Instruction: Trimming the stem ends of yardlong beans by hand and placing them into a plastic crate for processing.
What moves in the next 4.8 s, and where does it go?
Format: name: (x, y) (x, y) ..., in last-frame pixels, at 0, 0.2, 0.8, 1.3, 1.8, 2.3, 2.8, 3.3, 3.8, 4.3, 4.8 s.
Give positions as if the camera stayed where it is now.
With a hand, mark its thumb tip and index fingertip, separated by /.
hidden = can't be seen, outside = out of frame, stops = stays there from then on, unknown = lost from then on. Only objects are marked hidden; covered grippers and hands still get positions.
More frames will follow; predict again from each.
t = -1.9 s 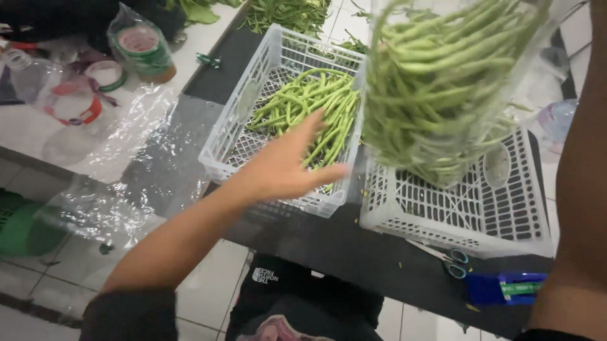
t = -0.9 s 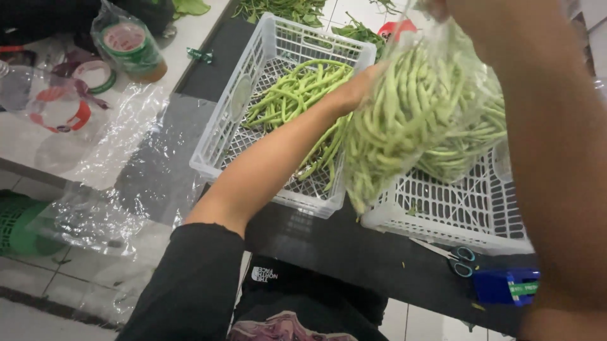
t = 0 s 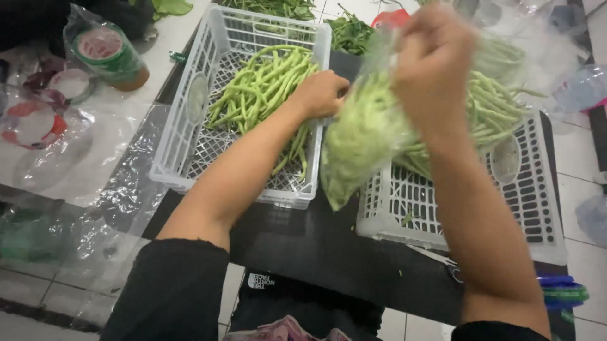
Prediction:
clear plastic bag of green beans: (365, 128) (355, 132) (375, 137) (360, 125) (361, 127) (359, 135) stops
curved green bean: hidden hidden hidden hidden hidden (379, 90) (382, 80) (491, 44) (322, 76) (339, 79) (336, 73)
left hand: (350, 95)/(334, 100) (345, 95)/(348, 100) (344, 64)/(336, 81) (188, 144)/(182, 133) (276, 213)/(264, 215) (289, 186)/(283, 184) (308, 122)/(293, 131) (311, 110)/(285, 118) (289, 46)/(296, 69) (320, 85)/(316, 98) (318, 89)/(319, 95)
right hand: (421, 41)/(403, 45) (392, 69)/(382, 80) (373, 98)/(365, 95) (365, 94)/(388, 85) (373, 93)/(378, 95) (387, 95)/(378, 88) (388, 85)/(392, 77) (483, 31)/(487, 33) (312, 81)/(310, 71) (329, 79)/(330, 72) (336, 70)/(339, 69)

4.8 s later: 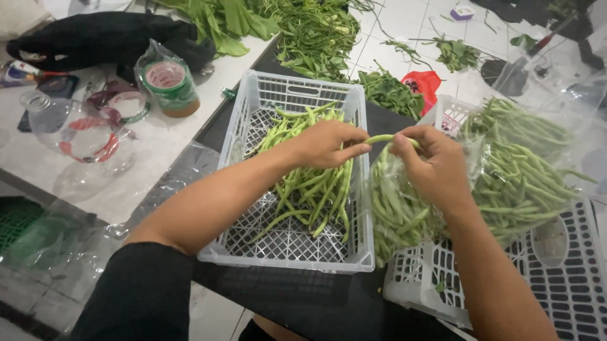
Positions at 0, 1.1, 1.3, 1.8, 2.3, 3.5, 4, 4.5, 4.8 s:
curved green bean: (391, 138) (388, 128) (386, 129) (387, 144) (385, 147) (381, 156) (377, 161) (383, 154) (380, 155)
left hand: (368, 150)/(367, 154) (363, 123)/(364, 137) (364, 126)/(361, 140) (376, 142)/(378, 150) (380, 150)/(375, 158) (374, 158)/(375, 158) (372, 168)/(367, 164) (374, 157)/(371, 153) (370, 160)/(372, 155)
right hand: (395, 138)/(395, 136) (400, 135)/(393, 141) (397, 140)/(390, 145) (392, 149)/(394, 156) (387, 153)/(391, 155) (381, 164)/(385, 157) (379, 171)/(382, 161) (383, 164)/(388, 156) (380, 166)/(384, 159)

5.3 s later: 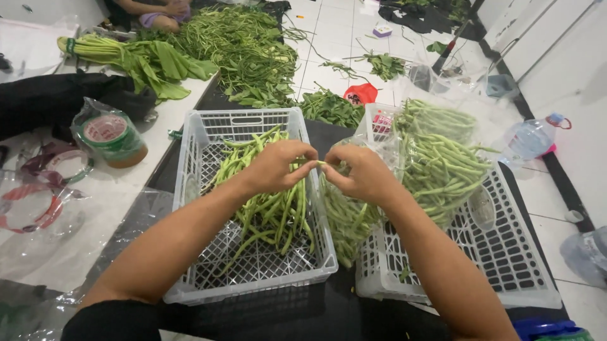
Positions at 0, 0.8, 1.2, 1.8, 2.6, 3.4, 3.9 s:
left hand: (317, 167)/(316, 164) (316, 166)/(316, 167) (322, 169)/(323, 167) (314, 163)/(316, 162) (312, 159)/(314, 157) (309, 157)/(309, 154) (313, 162)/(314, 161)
right hand: (323, 170)/(325, 167) (327, 171)/(330, 168) (325, 174)/(330, 168) (325, 166)/(330, 162) (331, 159)/(325, 156) (323, 167)/(321, 156) (317, 166)/(316, 157)

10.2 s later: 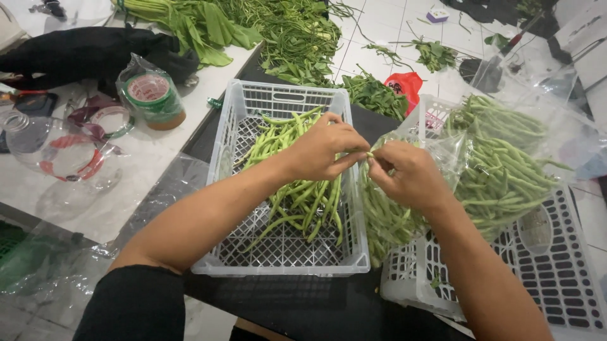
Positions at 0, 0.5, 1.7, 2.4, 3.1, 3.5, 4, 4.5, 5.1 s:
curved green bean: (370, 154) (370, 140) (406, 127) (415, 122) (404, 130) (370, 137) (265, 144) (264, 124) hidden
left hand: (365, 155)/(369, 154) (363, 151)/(358, 156) (372, 155)/(373, 162) (372, 156)/(376, 161) (357, 149)/(358, 151) (323, 146)/(323, 142) (242, 156)/(239, 161) (264, 152)/(253, 153) (304, 153)/(277, 151)
right hand: (368, 161)/(376, 165) (390, 139)/(389, 146) (373, 149)/(379, 152) (370, 150)/(381, 157) (398, 129)/(396, 132) (387, 142)/(384, 134) (405, 155)/(384, 136) (402, 182)/(396, 180) (400, 177)/(395, 172)

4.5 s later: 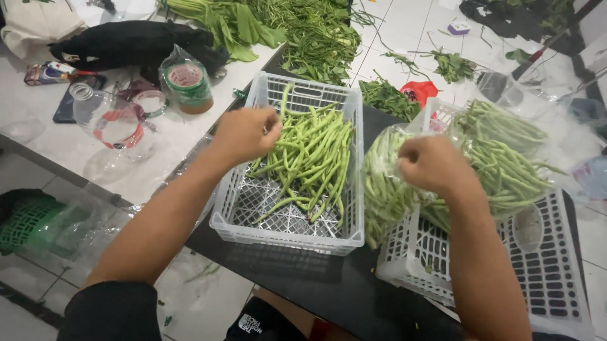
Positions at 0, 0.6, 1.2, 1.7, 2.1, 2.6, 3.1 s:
slender green bean: hidden hidden (323, 106) (323, 106) (323, 106) (354, 129) (348, 109)
left hand: (282, 130)/(273, 132) (316, 139)/(292, 136) (304, 130)/(277, 129) (305, 132)/(301, 138) (335, 131)/(327, 127) (360, 141)/(358, 145) (350, 125)/(348, 128)
right hand: (400, 165)/(396, 164) (398, 159)/(395, 156) (399, 156)/(390, 140) (384, 147)/(384, 135) (387, 152)/(389, 144) (396, 158)/(398, 150) (395, 159)/(399, 150)

